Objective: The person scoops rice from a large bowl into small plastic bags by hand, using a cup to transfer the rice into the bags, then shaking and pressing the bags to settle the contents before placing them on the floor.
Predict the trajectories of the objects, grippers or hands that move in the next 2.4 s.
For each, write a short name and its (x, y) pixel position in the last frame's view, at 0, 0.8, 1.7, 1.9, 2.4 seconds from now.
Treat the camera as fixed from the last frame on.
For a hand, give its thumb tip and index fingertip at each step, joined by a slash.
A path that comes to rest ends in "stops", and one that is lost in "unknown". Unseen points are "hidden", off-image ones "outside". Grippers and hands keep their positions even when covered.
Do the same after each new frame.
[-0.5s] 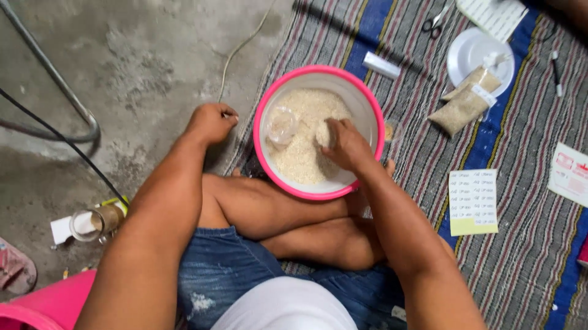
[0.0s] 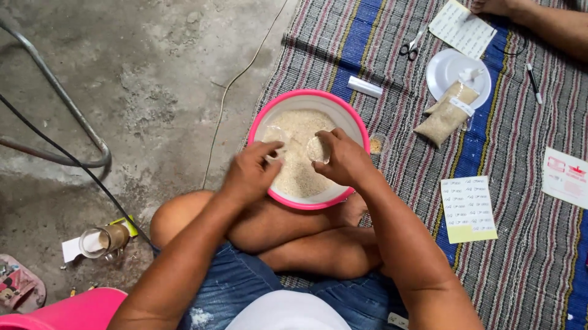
left hand: (276, 165)/(283, 146) (310, 177)/(306, 146) (308, 178)/(299, 142) (292, 175)/(289, 149) (267, 154)/(275, 138)
right hand: (314, 166)/(319, 135) (313, 179)/(309, 142) (311, 177)/(310, 141) stops

